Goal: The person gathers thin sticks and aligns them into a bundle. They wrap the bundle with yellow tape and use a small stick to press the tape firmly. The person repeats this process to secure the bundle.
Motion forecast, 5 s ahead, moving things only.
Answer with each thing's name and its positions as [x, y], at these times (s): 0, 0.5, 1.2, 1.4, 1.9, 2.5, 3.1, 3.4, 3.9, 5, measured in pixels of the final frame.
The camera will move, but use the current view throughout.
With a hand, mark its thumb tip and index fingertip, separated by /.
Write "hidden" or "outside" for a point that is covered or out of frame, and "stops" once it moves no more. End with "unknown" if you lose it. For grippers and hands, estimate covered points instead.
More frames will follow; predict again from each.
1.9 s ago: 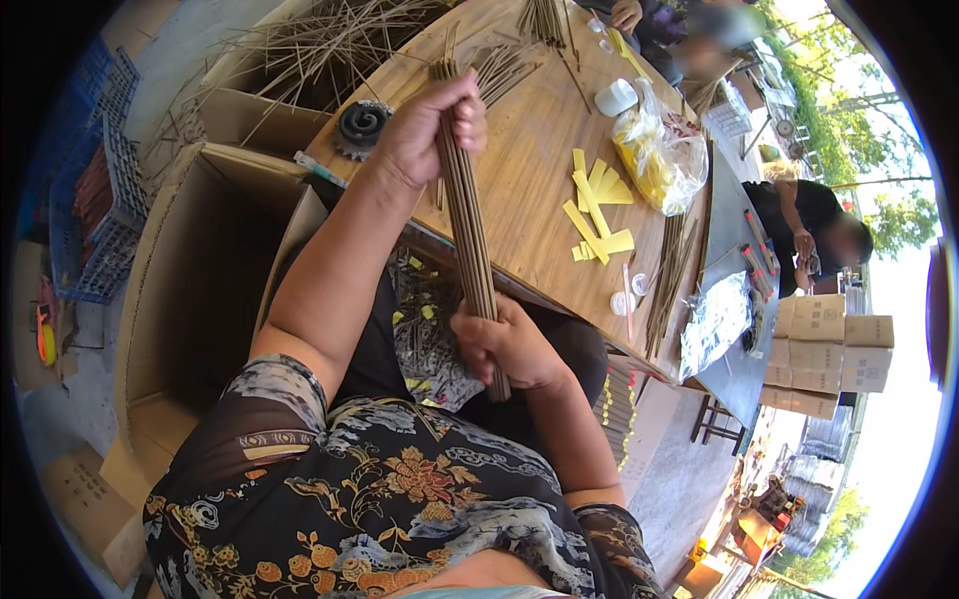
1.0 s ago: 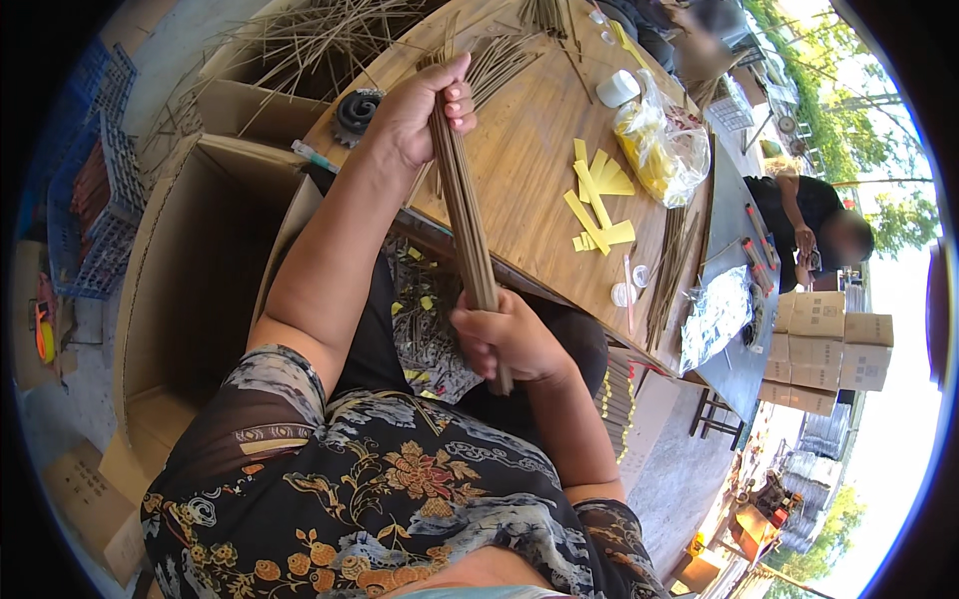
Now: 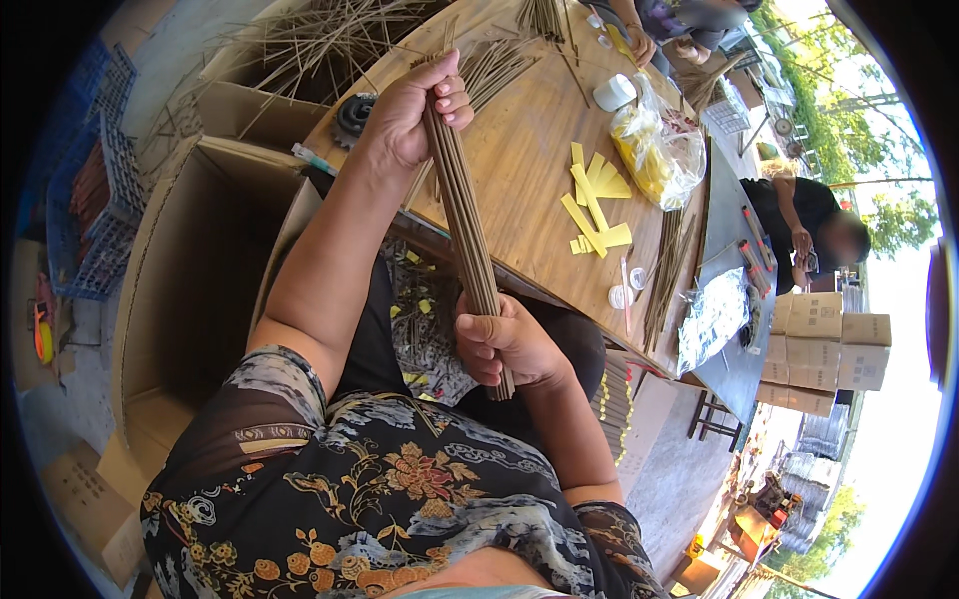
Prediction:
bundle of thin brown sticks: [465, 228] [485, 199] [464, 204] [467, 203] [469, 196] [472, 199] [433, 185] [436, 179] [450, 178] [460, 209]
small bunch of thin brown sticks: hidden hidden hidden hidden hidden [492, 225] [549, 177] [495, 133] hidden hidden
left hand: [449, 51]/[442, 75] [517, 141]/[503, 164] [495, 153]/[483, 177] [495, 146]/[488, 172] [485, 136]/[483, 164] [477, 132]/[481, 160] [439, 104]/[437, 132] [437, 100]/[439, 128] [472, 124]/[465, 154] [477, 126]/[466, 159]
right hand: [465, 316]/[477, 332] [465, 279]/[478, 292] [450, 280]/[462, 286] [451, 281]/[462, 291] [485, 239]/[485, 236] [493, 235]/[493, 246] [547, 191]/[542, 205] [487, 149]/[485, 163] [429, 253]/[451, 246] [437, 288]/[447, 293]

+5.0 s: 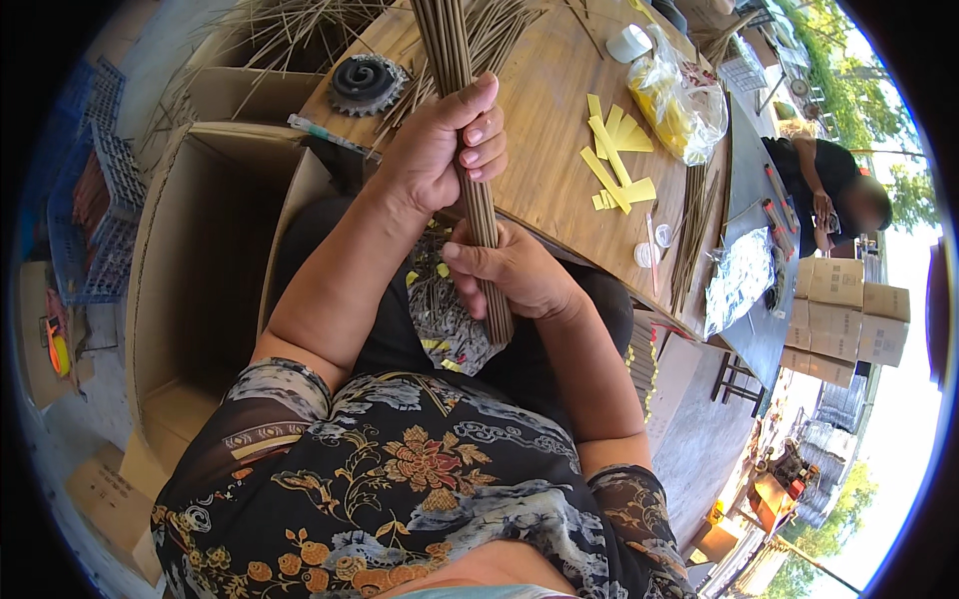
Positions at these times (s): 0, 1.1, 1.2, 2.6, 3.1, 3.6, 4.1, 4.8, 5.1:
bundle of thin brown sticks: [472, 165] [470, 166] [469, 172] [464, 166] [470, 167] [465, 164] [462, 157] [463, 155] [421, 132]
left hand: [485, 76]/[475, 111] [486, 76]/[481, 107] [479, 74]/[476, 105] [483, 78]/[472, 118] [495, 86]/[493, 117] [486, 80]/[471, 118] [487, 76]/[470, 119] [488, 76]/[471, 117] [418, 39]/[413, 81]
right hand: [452, 252]/[464, 256] [449, 236]/[465, 251] [449, 238]/[464, 254] [444, 238]/[461, 249] [449, 235]/[466, 251] [449, 228]/[465, 240] [473, 216]/[499, 215] [475, 219]/[490, 217] [497, 262]/[515, 257]

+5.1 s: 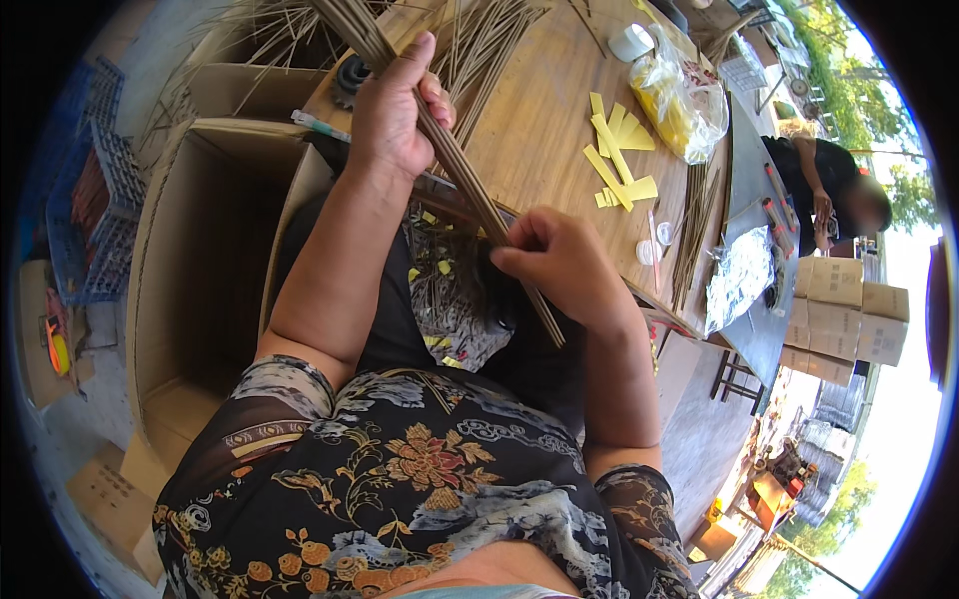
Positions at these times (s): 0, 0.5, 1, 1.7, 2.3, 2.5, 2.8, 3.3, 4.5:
bundle of thin brown sticks: [427, 127] [418, 125] [450, 150] [462, 158] [467, 159] [476, 158] [413, 130] [450, 148] hidden
single thin brown stick: hidden [602, 193] [519, 116] [525, 121] [525, 121] [525, 121] [525, 121] [525, 123] [535, 124]
single thin brown stick: hidden [596, 193] [514, 117] stops
left hand: [425, 35]/[419, 77] [396, 24]/[396, 60] [453, 49]/[456, 84] [472, 61]/[465, 95] [475, 63]/[479, 97] [489, 75]/[486, 117] [378, 19]/[382, 63] [440, 41]/[446, 86] unknown
right hand: [502, 258]/[520, 253] [590, 260]/[601, 261] [518, 133]/[522, 141] [447, 224]/[469, 235] [448, 220]/[464, 234] [449, 214]/[463, 228] [485, 246]/[489, 258] [528, 167]/[539, 177] [536, 153]/[553, 165]

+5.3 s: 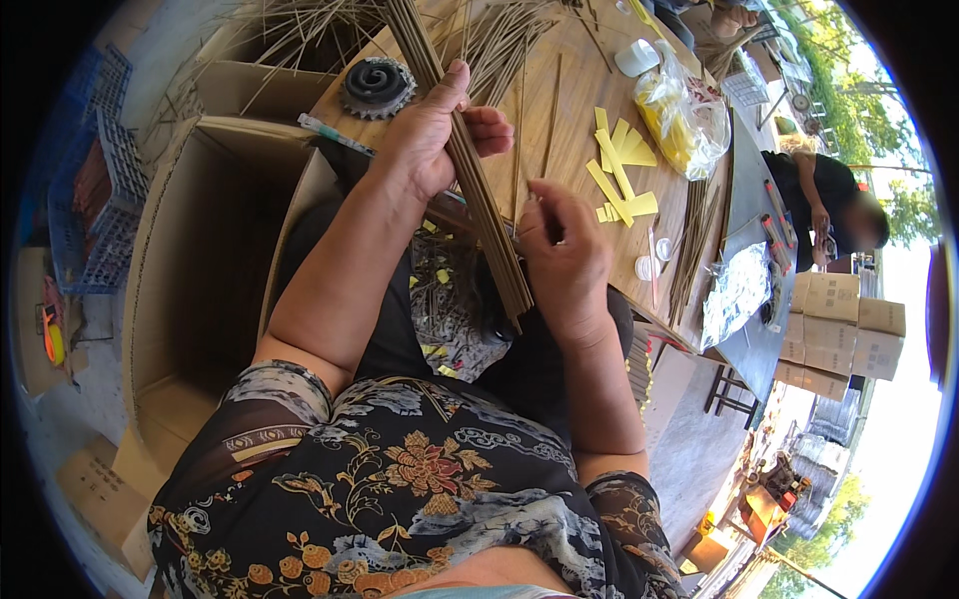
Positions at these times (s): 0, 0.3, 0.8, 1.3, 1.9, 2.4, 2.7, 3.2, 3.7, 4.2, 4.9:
bundle of thin brown sticks: [466, 165] [468, 166] [462, 164] [462, 164] [466, 170] [467, 167] [470, 177] [467, 168] [557, 166] [649, 148] [670, 126]
left hand: [457, 63]/[461, 105] [457, 62]/[463, 105] [475, 66]/[464, 101] [474, 64]/[467, 98] [456, 59]/[465, 94] [473, 72]/[468, 108] [474, 74]/[473, 114] [462, 69]/[465, 108] [641, 117]/[596, 155] [720, 183]/[685, 179] [813, 150]/[778, 147]
right hand: [534, 208]/[541, 190] [498, 230]/[502, 198] [489, 236]/[499, 198] [452, 236]/[469, 250] [450, 240]/[460, 255] [456, 221]/[487, 228] [447, 241]/[463, 253] [471, 217]/[501, 221] [522, 216]/[546, 212] [579, 168]/[596, 153] [570, 171]/[570, 174]

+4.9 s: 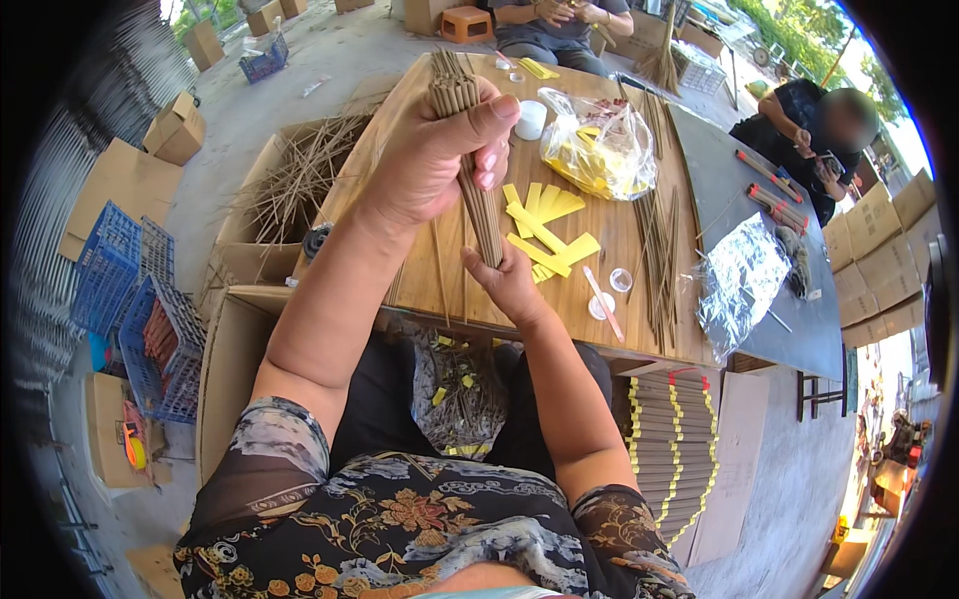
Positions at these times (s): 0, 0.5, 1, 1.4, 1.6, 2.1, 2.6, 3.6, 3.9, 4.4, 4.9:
bundle of thin brown sticks: [472, 180] [472, 186] [486, 180] [468, 198] [464, 214] [316, 307] [443, 443] [458, 439] [445, 413] [470, 404] [458, 395]
left hand: [506, 99]/[491, 131] [495, 101]/[485, 131] [536, 181]/[513, 199] [510, 199]/[489, 214] [513, 238]/[495, 250] [408, 315]/[404, 307] [446, 458]/[442, 443] [443, 448]/[444, 435] [425, 430]/[432, 407] [460, 419]/[459, 395] [452, 416]/[450, 389]
right hand: [465, 255]/[474, 256] [465, 244]/[471, 245] [467, 245]/[473, 232] [447, 285]/[451, 279] [435, 306]/[439, 304] [459, 364]/[471, 329] [416, 482]/[417, 464] [476, 439]/[467, 459] [446, 406]/[440, 434] [488, 348]/[479, 390] [475, 336]/[471, 383]

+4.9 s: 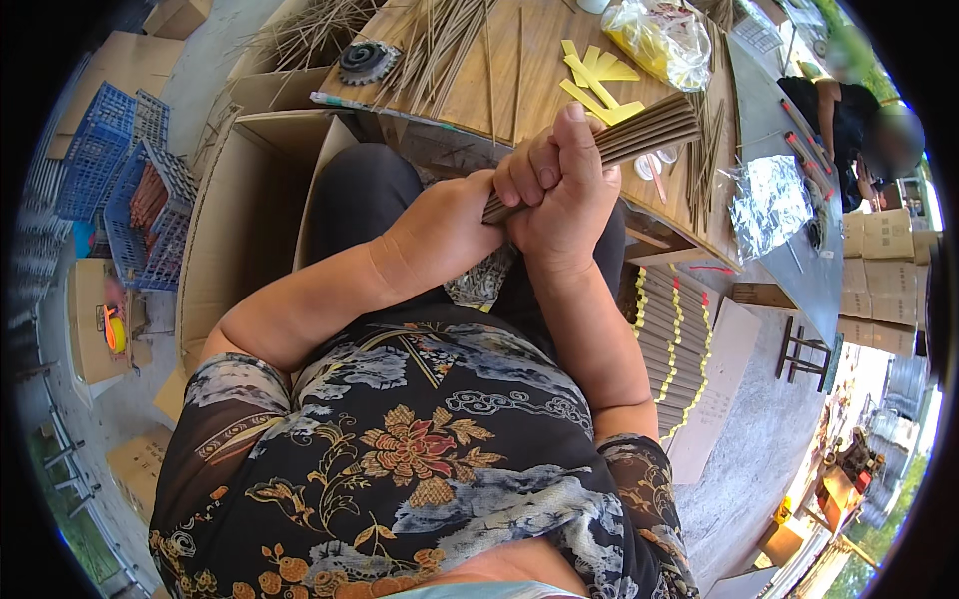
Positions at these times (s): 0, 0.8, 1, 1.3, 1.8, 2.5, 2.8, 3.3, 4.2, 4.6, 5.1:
bundle of thin brown sticks: [527, 187] [510, 189] [514, 178] [527, 181] [546, 175] [547, 180] [541, 170] [518, 187] [528, 145] [515, 144] [470, 114]
left hand: [501, 226]/[505, 194] [510, 247]/[503, 234] [514, 216]/[498, 203] [524, 248]/[518, 243] [534, 224]/[525, 215] [532, 236]/[520, 223] [516, 206]/[506, 179] [481, 187]/[503, 227] [472, 182]/[483, 225] [465, 179]/[479, 216] [441, 126]/[460, 165]
right hand: [580, 107]/[565, 158] [557, 98]/[550, 137] [563, 91]/[553, 132] [578, 94]/[563, 137] [585, 78]/[575, 112] [589, 93]/[579, 134] [582, 91]/[575, 122] [550, 91]/[545, 121] [534, 84]/[532, 127] [637, 39]/[586, 31] [579, 111]/[584, 99]

